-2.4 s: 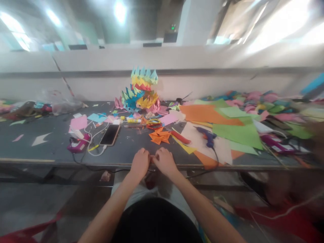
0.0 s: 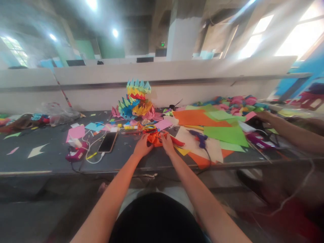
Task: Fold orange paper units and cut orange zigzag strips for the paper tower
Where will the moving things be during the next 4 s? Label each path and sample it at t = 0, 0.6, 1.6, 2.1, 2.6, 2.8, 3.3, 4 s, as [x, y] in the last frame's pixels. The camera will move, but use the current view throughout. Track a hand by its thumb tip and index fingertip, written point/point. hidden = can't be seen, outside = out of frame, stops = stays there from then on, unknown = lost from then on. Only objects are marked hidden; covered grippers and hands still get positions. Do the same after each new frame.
pile of folded orange paper units: [155, 139] [148, 142] [143, 140] [141, 142] [141, 141] [144, 140] [143, 135] [137, 139]
left hand: [153, 144]/[150, 134] [137, 133]/[137, 129] [135, 136]/[133, 132] [137, 141]/[138, 137] [129, 136]/[134, 135] [148, 149]/[147, 140] [137, 140]/[138, 139] [123, 138]/[126, 136]
right hand: [162, 133]/[161, 131] [162, 134]/[158, 131] [148, 146]/[147, 138] [151, 144]/[147, 139] [151, 144]/[149, 144] [150, 147]/[145, 145] [156, 139]/[153, 134] [148, 149]/[145, 146]

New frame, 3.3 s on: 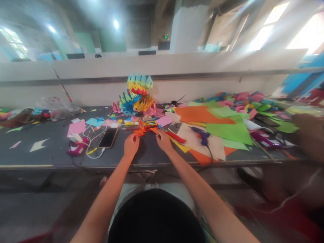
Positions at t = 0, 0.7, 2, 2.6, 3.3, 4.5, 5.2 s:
large orange paper sheet: [194, 114] [194, 114] [194, 114] [194, 114] [194, 114] [194, 114] [197, 102]
folded orange paper unit: hidden [133, 145] [132, 145] [130, 145] [120, 144] stops
pile of folded orange paper units: [144, 132] [138, 135] [145, 134] stops
left hand: [138, 137]/[139, 135] [123, 134]/[127, 132] [127, 134]/[130, 133] [125, 143]/[128, 138] [138, 147]/[138, 139] [155, 139]/[157, 135] [153, 137]/[154, 133]
right hand: [157, 135]/[154, 131] [149, 145]/[145, 142] [153, 139]/[150, 139] stops

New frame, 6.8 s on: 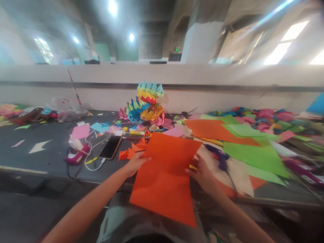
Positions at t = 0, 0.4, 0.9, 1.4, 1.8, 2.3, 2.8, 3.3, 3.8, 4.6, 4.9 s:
large orange paper sheet: [166, 175] [165, 172] [206, 119] [188, 123] [167, 144] [163, 164] [163, 178] [164, 167] [166, 174] stops
left hand: [152, 159]/[155, 156] [150, 156]/[151, 154] [140, 157]/[143, 156] [137, 150]/[139, 149] [148, 141]/[149, 137] [145, 153]/[144, 153] [154, 192]/[162, 175] [157, 168]/[155, 173] [151, 166]/[142, 168] [151, 166]/[137, 169] [151, 167]/[142, 173]
right hand: [186, 167]/[190, 153] [186, 162]/[182, 163] [218, 126]/[219, 127] [198, 126]/[196, 127] [185, 140]/[183, 145] [183, 157]/[178, 156] [183, 172]/[173, 169] [183, 180]/[179, 173] [186, 155]/[187, 165] [188, 157]/[189, 169] [187, 159]/[188, 170]

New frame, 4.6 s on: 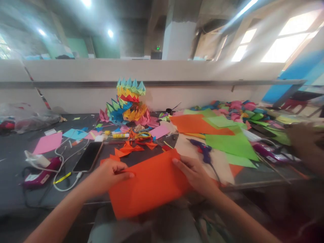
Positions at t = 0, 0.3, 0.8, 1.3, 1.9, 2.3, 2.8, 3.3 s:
large orange paper sheet: [149, 184] [149, 184] [154, 177] [156, 177] [149, 176] [146, 163] [146, 161] [146, 165]
left hand: [134, 173]/[118, 179] [133, 175]/[124, 183] [130, 175]/[122, 179] [129, 174]/[123, 177] [128, 165]/[126, 167] [135, 154]/[137, 153] [140, 184]/[139, 162] [141, 188]/[139, 163]
right hand: [172, 158]/[175, 170] [171, 160]/[173, 172] [175, 156]/[172, 162] [177, 158]/[172, 160] [165, 161]/[167, 165] [160, 151]/[161, 150] [142, 183]/[143, 181] [168, 182]/[168, 183]

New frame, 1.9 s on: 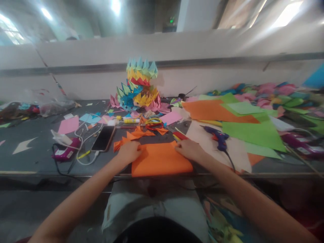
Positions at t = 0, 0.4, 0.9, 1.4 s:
large orange paper sheet: [160, 159] [158, 148] [158, 146] [158, 149]
left hand: [140, 149]/[138, 150] [146, 138]/[148, 138] [152, 165]/[151, 147] [153, 169]/[151, 147]
right hand: [177, 146]/[179, 151] [172, 137]/[172, 136] [154, 165]/[155, 163] [180, 166]/[180, 167]

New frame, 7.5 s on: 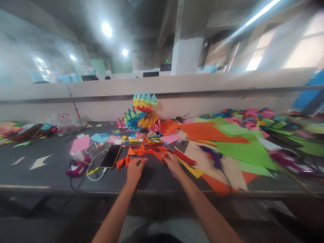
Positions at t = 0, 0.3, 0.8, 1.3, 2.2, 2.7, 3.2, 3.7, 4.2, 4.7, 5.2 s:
folded orange paper unit: [159, 156] [156, 159] [155, 160] [156, 160] [154, 160] [155, 159] [157, 162] [158, 162] [159, 161] [159, 161] hidden
folded orange paper unit: [127, 161] [132, 162] [140, 162] [139, 164] [140, 164] [140, 164] [143, 165] [152, 165] [151, 168] [153, 166] [151, 163]
left hand: [146, 159]/[146, 162] [142, 160]/[141, 157] [142, 162]/[144, 159] [142, 162]/[146, 161] [142, 165]/[146, 161] [140, 162]/[142, 159] [143, 160]/[143, 158] [150, 167]/[150, 161] [149, 166]/[150, 166] [149, 166]/[150, 164] [148, 162]/[148, 163]
right hand: [159, 155]/[159, 157] [157, 157]/[159, 159] [157, 159]/[158, 160] [157, 159]/[157, 159] [157, 160]/[157, 161] [157, 159]/[160, 163] [157, 159]/[159, 164] [152, 170]/[149, 170] [150, 173]/[149, 171] [153, 170]/[151, 173] [154, 165]/[153, 168]

